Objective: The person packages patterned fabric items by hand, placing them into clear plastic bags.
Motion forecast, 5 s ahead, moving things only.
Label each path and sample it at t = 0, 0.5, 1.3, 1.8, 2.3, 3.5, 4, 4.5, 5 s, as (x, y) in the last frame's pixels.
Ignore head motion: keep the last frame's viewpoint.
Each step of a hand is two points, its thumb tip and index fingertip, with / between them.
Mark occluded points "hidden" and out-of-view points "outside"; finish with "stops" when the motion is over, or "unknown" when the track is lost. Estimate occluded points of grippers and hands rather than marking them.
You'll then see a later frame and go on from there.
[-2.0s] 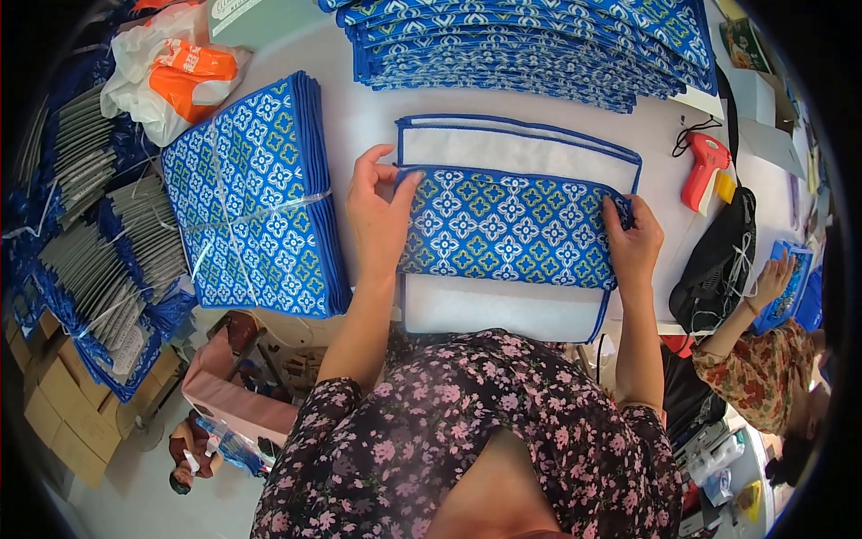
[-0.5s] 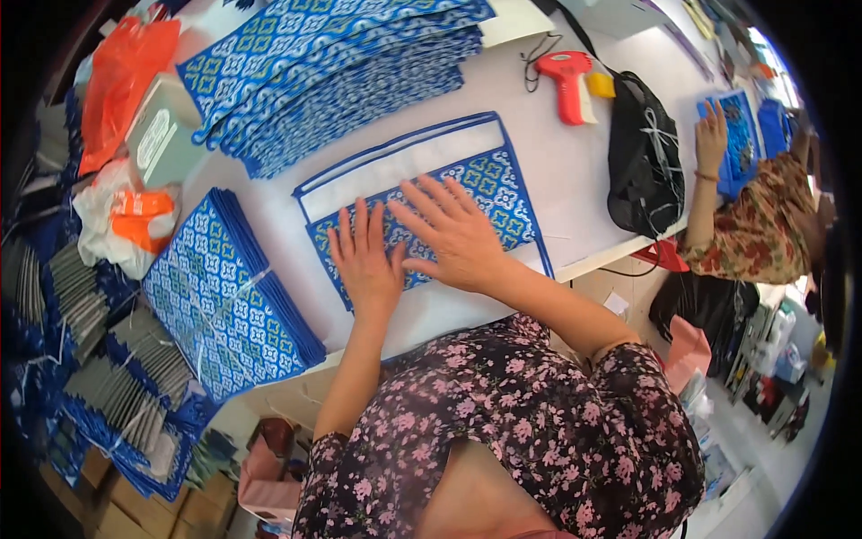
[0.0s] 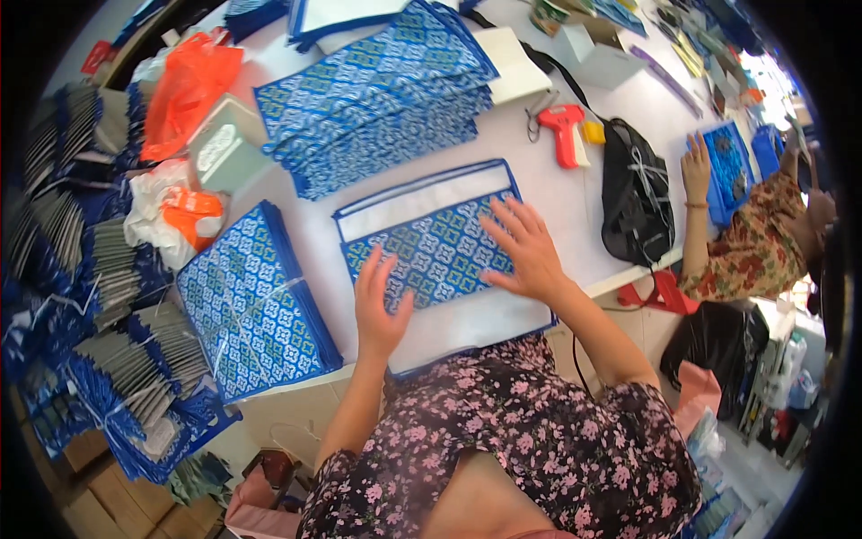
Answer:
blue patterned cloth with white back: (434, 253) (486, 279) (378, 75) (512, 101) stops
blue patterned cloth with white back: (465, 323) (465, 323) (465, 323) (483, 280) (549, 320) (611, 376) (609, 370) (607, 363) (608, 360)
left hand: (412, 299)/(394, 261) (383, 303)/(406, 275) (326, 179)/(326, 143) (463, 378)/(463, 366) (464, 398)/(474, 386) (460, 345)/(440, 333) (457, 340)/(440, 331) (549, 362)/(539, 316) (549, 368)/(528, 316)
right hand: (485, 275)/(483, 227) (570, 235)/(548, 224) (524, 107)/(488, 84) (546, 354)/(547, 345) (608, 353)/(606, 343) (654, 275)/(658, 267) (646, 270)/(652, 263) (642, 267)/(649, 259) (579, 360)/(591, 289)

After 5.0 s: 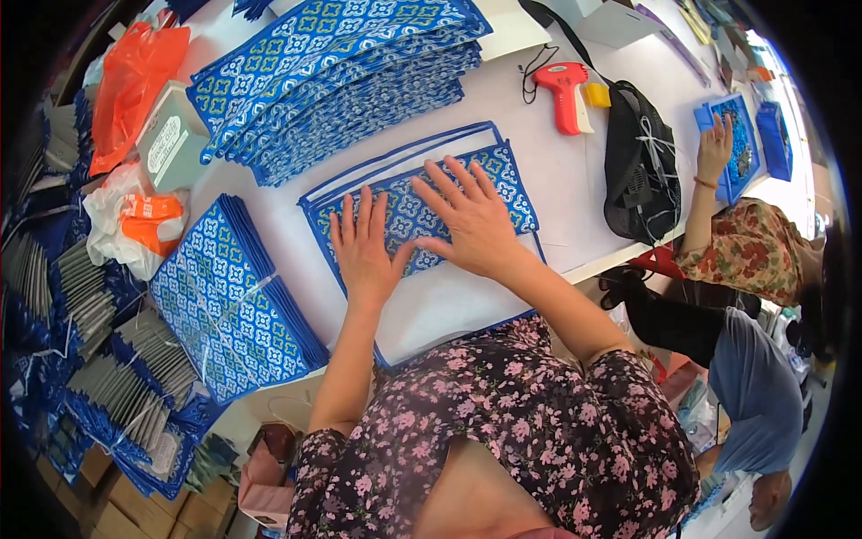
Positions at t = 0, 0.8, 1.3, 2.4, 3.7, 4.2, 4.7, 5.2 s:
blue patterned cloth with white back: (420, 216) (413, 178) outside (327, 14) (332, 26) (329, 47) stops
blue patterned cloth with white back: (451, 303) (451, 303) (451, 303) (451, 303) (451, 303) (422, 220) (417, 219) (417, 227)
left hand: (413, 241)/(383, 197) (367, 232)/(372, 207) (174, 42)/outside (228, 79)/(212, 46) (214, 70)/(208, 60) (408, 320)/(411, 297) (378, 291)/(381, 282) (376, 308)/(383, 300)
right hand: (430, 231)/(428, 172) (486, 197)/(467, 178) outside (323, 18)/(307, 16) (313, 52)/(285, 44) (518, 278)/(515, 264) (518, 252)/(510, 242) (541, 256)/(537, 250)

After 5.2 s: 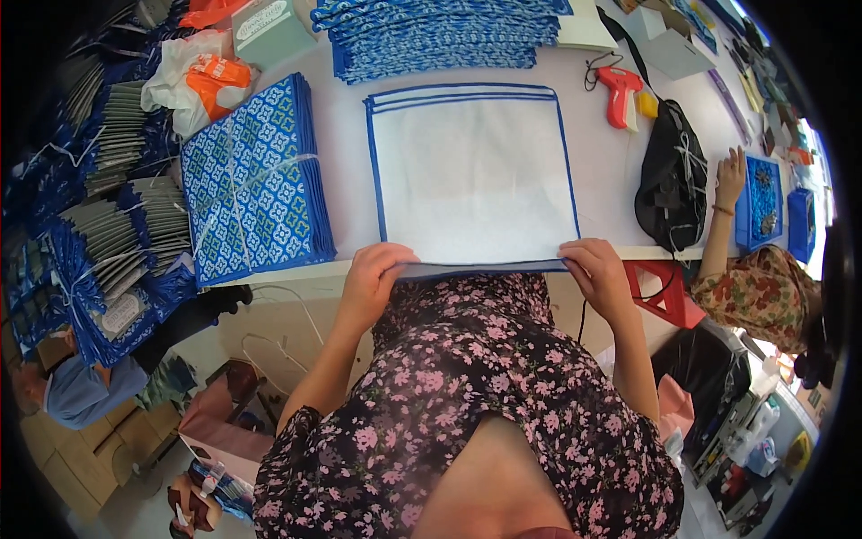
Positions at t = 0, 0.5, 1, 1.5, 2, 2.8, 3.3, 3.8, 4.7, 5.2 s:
blue patterned cloth with white back: (471, 182) (479, 185) (478, 194) (482, 190) (480, 183) (486, 175) (507, 52) outside outside outside
blue patterned cloth with white back: (478, 269) (478, 269) (478, 269) (478, 269) (478, 269) (478, 269) (478, 269) (478, 269) (497, 186) (488, 178)
left hand: (401, 262)/(409, 256) (392, 165)/(382, 150) (392, 174)/(376, 158) (461, 200)/(464, 164) (465, 212)/(464, 170) (430, 231)/(436, 192) (371, 55)/(405, 29) (368, 36)/(392, 9) (441, 280)/(447, 264) (403, 248)/(417, 238)
right hand: (569, 261)/(567, 253) (561, 154)/(564, 154) (560, 159)/(569, 159) (558, 154)/(568, 154) (540, 173)/(558, 128) (530, 229)/(525, 187) (609, 43)/(579, 26) (573, 21)/outside (524, 269)/(524, 263) (572, 258)/(570, 249)

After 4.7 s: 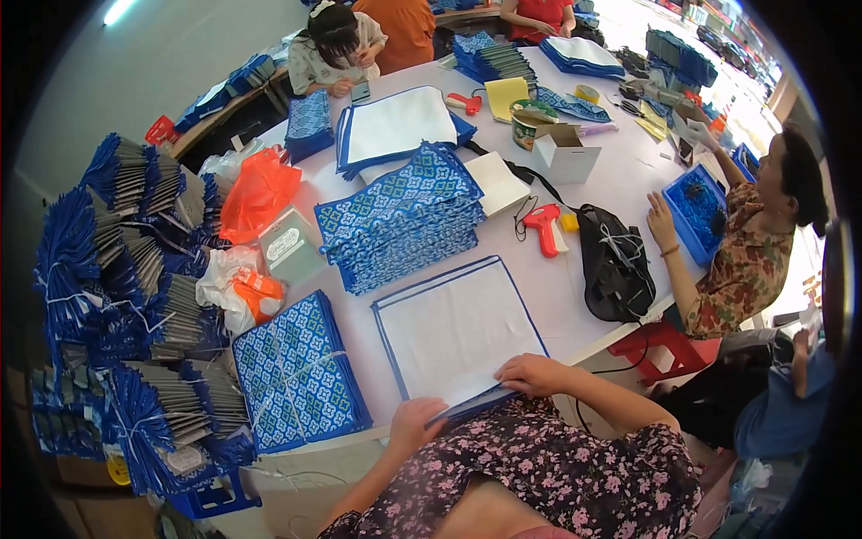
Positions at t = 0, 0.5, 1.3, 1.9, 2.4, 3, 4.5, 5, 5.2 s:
blue patterned cloth with white back: (458, 334) (446, 331) (456, 338) (459, 344) (458, 341) (456, 324) (396, 187) stops
blue patterned cloth with white back: hidden hidden (468, 391) (468, 391) (468, 391) (468, 391) (468, 391) (464, 321) (469, 328)
left hand: (443, 422)/(444, 407) (403, 404)/(412, 393) (388, 348)/(374, 339) (444, 357)/(434, 327) (443, 363)/(434, 331) (426, 375)/(419, 346) (342, 247)/(345, 221) (445, 404)/(447, 389) (436, 395)/(437, 388)
right hand: (505, 389)/(505, 384) (538, 362)/(534, 356) (501, 280)/(509, 276) (500, 288)/(508, 282) (466, 351)/(457, 310) (495, 356)/(484, 323) (475, 193)/(448, 177) (507, 384)/(506, 375) (501, 386)/(500, 375)

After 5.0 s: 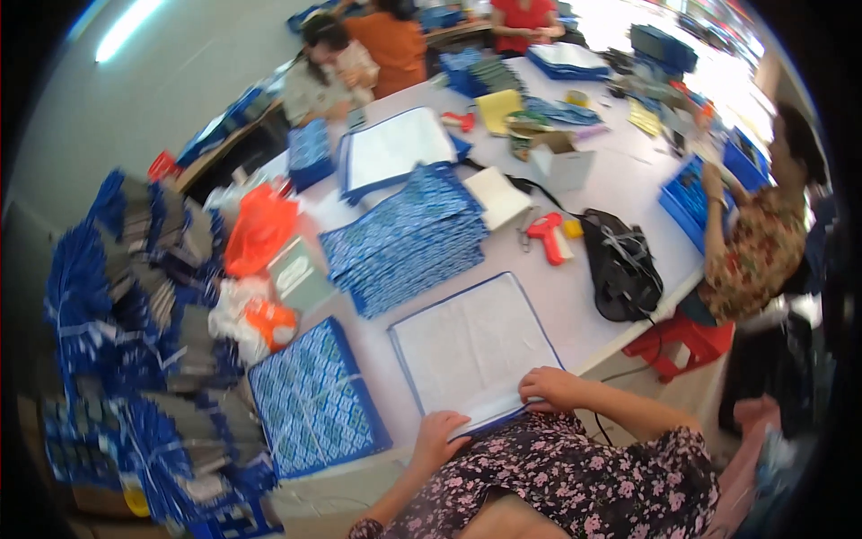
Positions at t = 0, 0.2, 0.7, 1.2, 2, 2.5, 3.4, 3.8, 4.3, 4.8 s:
blue patterned cloth with white back: (474, 353) (480, 360) (464, 348) (457, 345) (463, 363) (466, 370) (471, 360) (469, 350) (467, 351) (461, 323)
left hand: (466, 439)/(467, 424) (457, 432)/(457, 424) (424, 425)/(434, 410) (405, 358)/(402, 355) (412, 375)/(389, 357) (455, 390)/(441, 361) (459, 377)/(418, 348) (451, 367)/(415, 342) (424, 411)/(429, 389) (410, 358)/(421, 346)
right hand: (527, 412)/(526, 402) (521, 414)/(520, 404) (568, 366)/(552, 362) (527, 299)/(531, 301) (535, 310)/(544, 302) (531, 315)/(538, 307) (461, 377)/(458, 330) (488, 345)/(493, 302) (507, 375)/(498, 363) (529, 308)/(517, 306)

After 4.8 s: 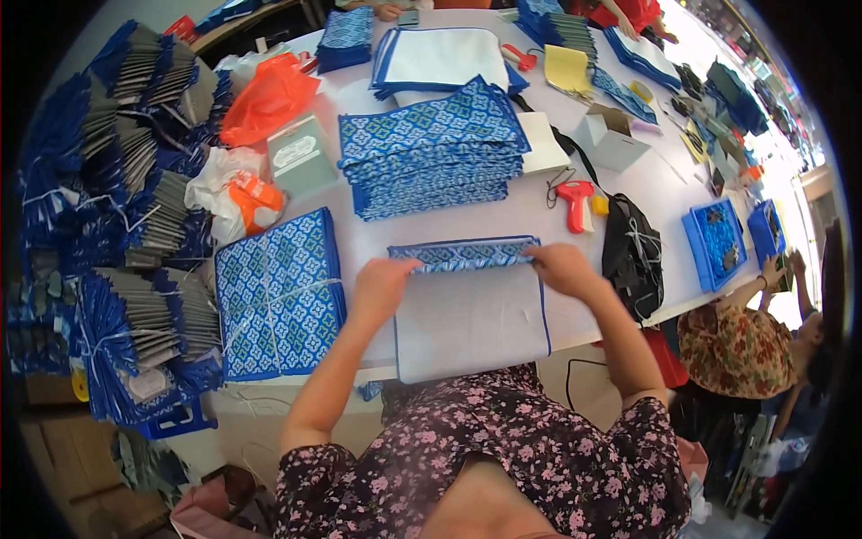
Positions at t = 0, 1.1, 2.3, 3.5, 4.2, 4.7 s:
blue patterned cloth with white back: (466, 255) (430, 163) stops
blue patterned cloth with white back: (471, 321) (471, 321) (453, 304) (460, 300) (467, 295) (469, 292)
left hand: (402, 275)/(416, 265) (354, 278)/(356, 261) (409, 377)/(410, 371) (448, 383)/(447, 370) (456, 362)/(455, 356) (413, 345)/(413, 337)
right hand: (536, 264)/(525, 256) (468, 283)/(463, 266) (487, 375)/(489, 366) (497, 356)/(499, 349) (484, 364)/(480, 348) (545, 335)/(539, 325)

